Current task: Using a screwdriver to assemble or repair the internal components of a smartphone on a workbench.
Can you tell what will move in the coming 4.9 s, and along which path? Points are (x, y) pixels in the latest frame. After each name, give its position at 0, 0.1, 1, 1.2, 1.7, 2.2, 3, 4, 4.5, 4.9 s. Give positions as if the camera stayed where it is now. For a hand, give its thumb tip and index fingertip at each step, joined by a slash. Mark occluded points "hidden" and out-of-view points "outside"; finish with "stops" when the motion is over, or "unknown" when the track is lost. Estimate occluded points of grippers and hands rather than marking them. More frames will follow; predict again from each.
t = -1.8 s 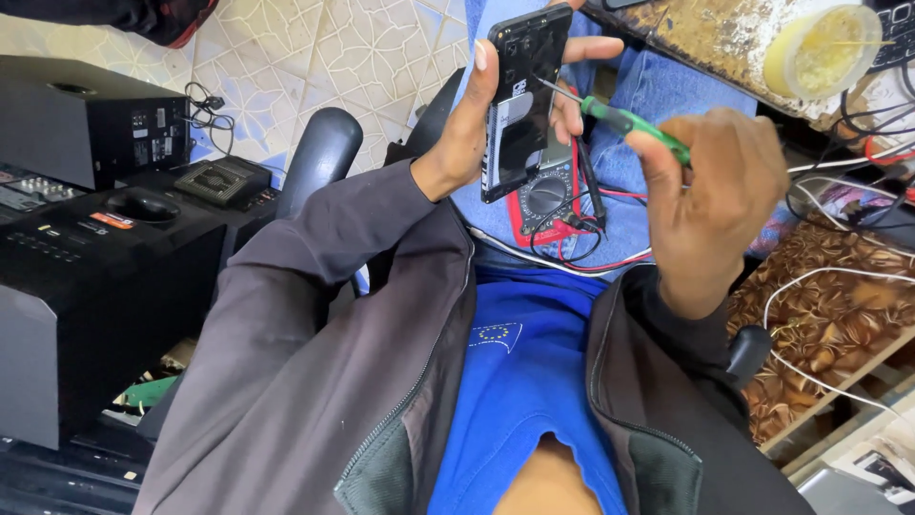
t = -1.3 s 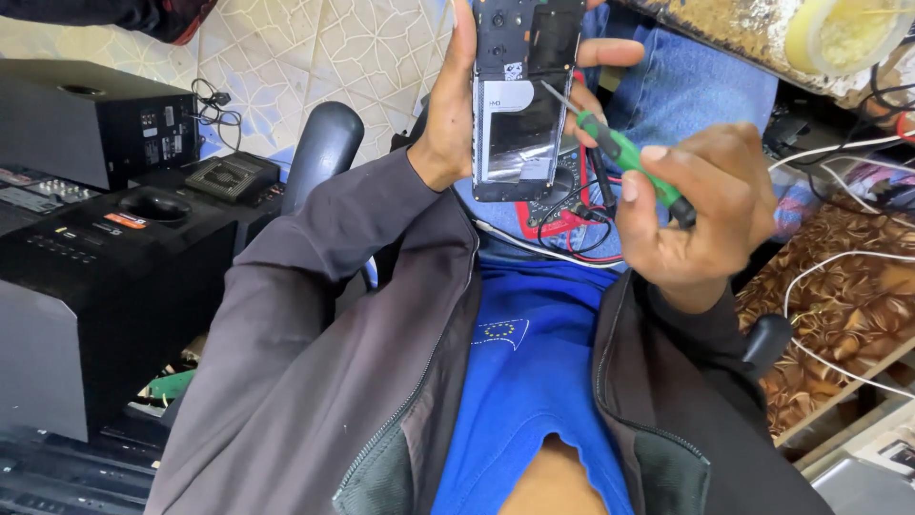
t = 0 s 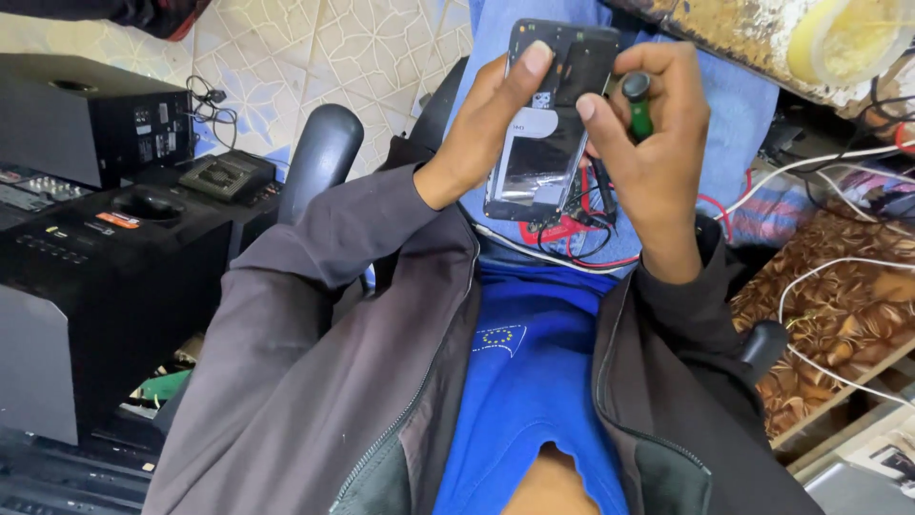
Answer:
opened black smartphone: (549, 122) (551, 120) (546, 115) (540, 107) (540, 104) (536, 103) (530, 99) (522, 98) (529, 104) (530, 102)
green-handled screwdriver: (639, 114) (643, 111) (638, 110) (728, 126) (646, 156) (635, 146) (616, 143) (623, 137) stops
left hand: (542, 54)/(585, 83) (555, 66)/(587, 55) (557, 89)/(568, 69) (547, 89)/(589, 82) (552, 88)/(584, 81) (550, 86)/(583, 72) (541, 72)/(562, 57) (534, 69)/(557, 57) (540, 78)/(557, 63) (543, 77)/(557, 63)
right hand: (587, 91)/(621, 75) (586, 86)/(618, 81) (585, 85)/(605, 83) (715, 120)/(682, 101) (682, 180)/(714, 173) (659, 165)/(691, 162) (626, 154)/(647, 162) (642, 146)/(653, 143) (640, 165)/(678, 171) (624, 156)/(668, 157)

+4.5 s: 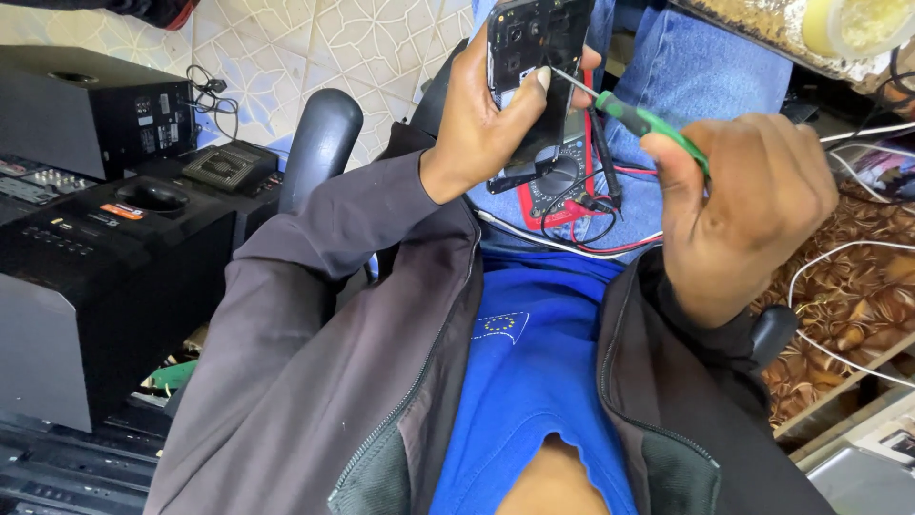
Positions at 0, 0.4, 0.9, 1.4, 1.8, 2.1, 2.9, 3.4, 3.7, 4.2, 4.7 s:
opened black smartphone: (536, 89) (538, 87) (531, 82) (532, 84) (531, 84) (534, 86) (523, 67) (520, 66) (518, 63) (521, 64) (524, 69)
green-handled screwdriver: (638, 120) (639, 119) (629, 120) (635, 116) (632, 117) (638, 120) (705, 8) (727, 2) (722, 22) (702, 46) (702, 48)
left hand: (548, 61)/(565, 45) (551, 61)/(566, 45) (542, 55)/(563, 36) (543, 58)/(555, 16) (541, 58)/(554, 2) (545, 60)/(558, 5) outside/(585, 51) outside/(572, 39) outside/(577, 42) outside/(608, 27) outside/(614, 8)
right hand: (653, 151)/(693, 158) (636, 142)/(682, 143) (647, 134)/(669, 128) (646, 137)/(681, 128) (638, 130)/(677, 131) (623, 143)/(677, 113) (739, 17)/(741, 26) (729, 8)/(729, 4) (761, 57)/(768, 46) (749, 64)/(754, 60) (751, 66)/(754, 62)

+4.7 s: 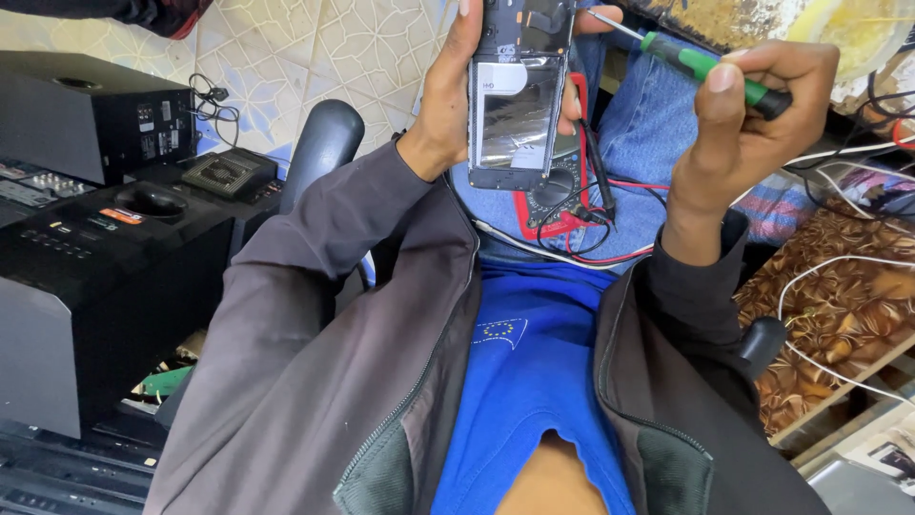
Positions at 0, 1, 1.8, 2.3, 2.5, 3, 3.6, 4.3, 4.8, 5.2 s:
opened black smartphone: (519, 76) (523, 82) (534, 87) (544, 98) (544, 102) stops
green-handled screwdriver: (688, 59) (683, 68) (674, 99) (657, 92) (688, 78) (678, 78) (687, 83) (692, 74) stops
left hand: outside/(605, 21) (474, 9)/(596, 25) (490, 15)/(604, 67) (521, 51)/(593, 80) (533, 58)/(600, 14) (527, 47)/(582, 86) (527, 52)/(604, 14) (533, 53)/(600, 3) (534, 53)/(605, 9) (531, 47)/outside
right hand: (732, 75)/(736, 73) (717, 85)/(726, 82) (692, 132)/(710, 123) (671, 109)/(685, 111) (707, 102)/(728, 110) (699, 99)/(717, 96) (725, 97)/(752, 131) (686, 118)/(746, 84) (715, 90)/(746, 95) (699, 90)/(740, 99)

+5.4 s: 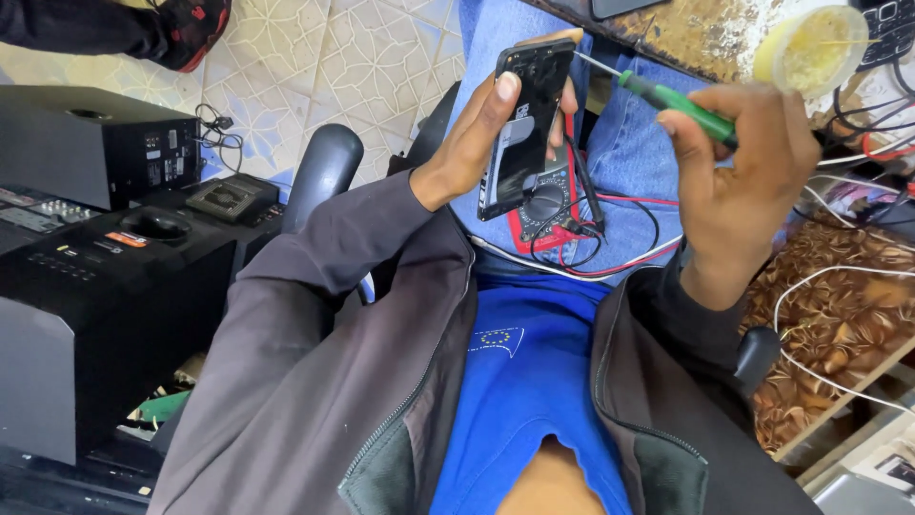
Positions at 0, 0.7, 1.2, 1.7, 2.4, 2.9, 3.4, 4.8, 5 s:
opened black smartphone: (523, 129) (502, 94) (500, 92) (504, 100) (501, 101) (500, 100) (517, 108) (512, 113) (512, 114)
green-handled screwdriver: (661, 97) (668, 22) (673, 19) (604, 101) (602, 97) (601, 99) (626, 114) (630, 87) (630, 89)
left hand: (511, 78)/(577, 36) (448, 24)/(551, 12) (447, 20)/(554, 59) (444, 27)/(569, 82) (445, 30)/(569, 81) (445, 27)/(570, 83) (490, 59)/(565, 21) (483, 44)/(564, 12) (486, 46)/(567, 11)
right hand: (667, 116)/(695, 112) (676, 37)/(684, 22) (689, 42)/(689, 26) (631, 142)/(631, 120) (629, 132)/(627, 110) (629, 133)/(626, 115) (637, 139)/(662, 123) (644, 119)/(682, 107) (646, 110)/(681, 96)

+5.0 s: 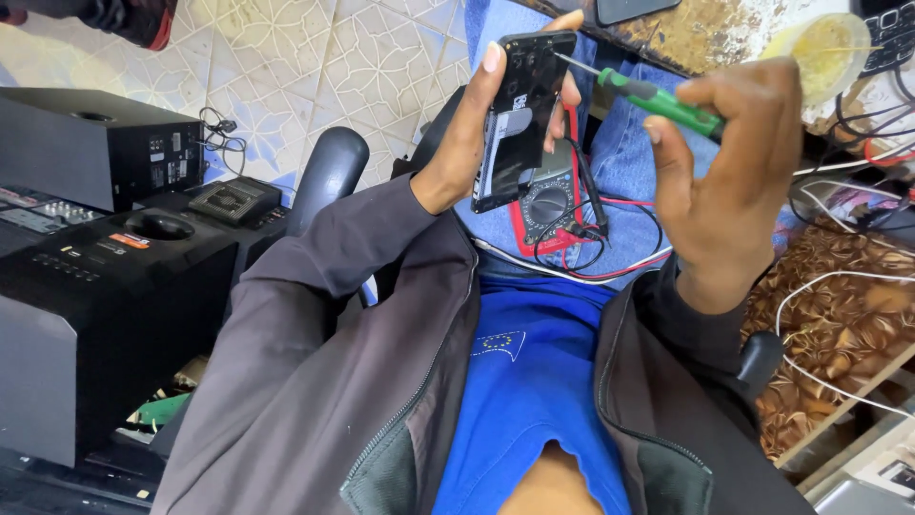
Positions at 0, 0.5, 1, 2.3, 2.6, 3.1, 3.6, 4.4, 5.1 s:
opened black smartphone: (522, 119) (522, 122) (514, 109) (512, 105) (510, 104) (510, 107) (513, 110) (522, 118) (526, 121)
green-handled screwdriver: (640, 94) (643, 95) (698, 30) (677, 63) (648, 98) (618, 104) (618, 107) (630, 103) (612, 134)
left hand: (499, 51)/(577, 18) (498, 49)/(577, 18) (470, 27)/(561, 2) (459, 23)/(564, 7) (457, 21)/(573, 12) (455, 25)/(571, 7) (464, 30)/(575, 12) (491, 53)/(576, 19) (484, 51)/(582, 10)
right hand: (658, 115)/(692, 102) (653, 105)/(688, 106) (734, 51)/(734, 48) (703, 90)/(703, 90) (662, 129)/(671, 131) (628, 139)/(625, 136) (629, 141)/(626, 139) (643, 127)/(642, 128) (630, 173)/(644, 159)

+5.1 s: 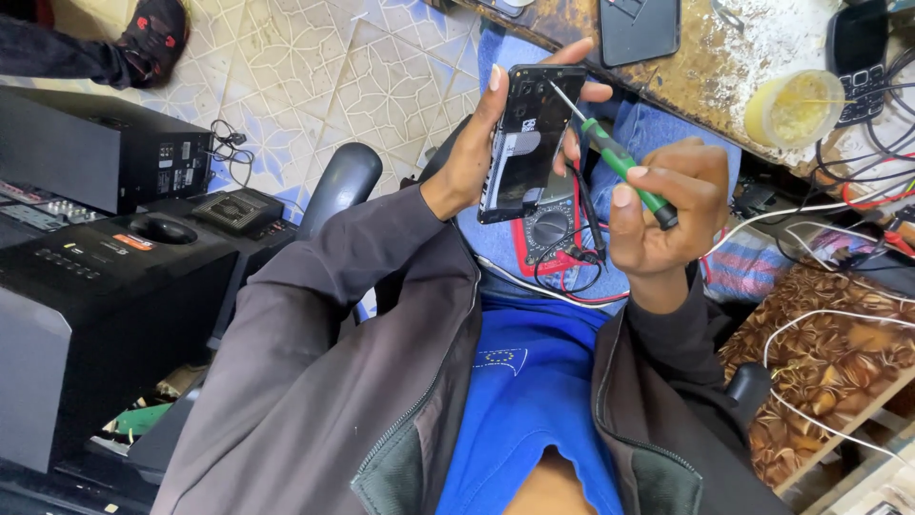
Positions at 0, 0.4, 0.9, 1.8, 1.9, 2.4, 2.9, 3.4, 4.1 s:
opened black smartphone: (532, 140) (531, 142) (519, 147) (515, 143) (514, 143) (520, 137) (518, 140) (518, 136) (504, 121)
green-handled screwdriver: (612, 153) (610, 151) (618, 107) (621, 101) (622, 100) (619, 100) (624, 104) (687, 75) (699, 24)
left hand: (498, 73)/(586, 45) (507, 77)/(589, 49) (511, 72)/(590, 42) (500, 56)/(581, 34) (500, 58)/(581, 36) (501, 59)/(577, 36) (498, 58)/(574, 33) (481, 54)/(569, 30) (454, 38)/(547, 21)
right hand: (628, 189)/(640, 178) (624, 183)/(636, 176) (638, 119)/(670, 130) (623, 113)/(666, 110) (640, 114)/(672, 128) (619, 119)/(653, 101) (612, 122)/(651, 108) (719, 70)/(725, 58) (725, 23)/(715, 28)

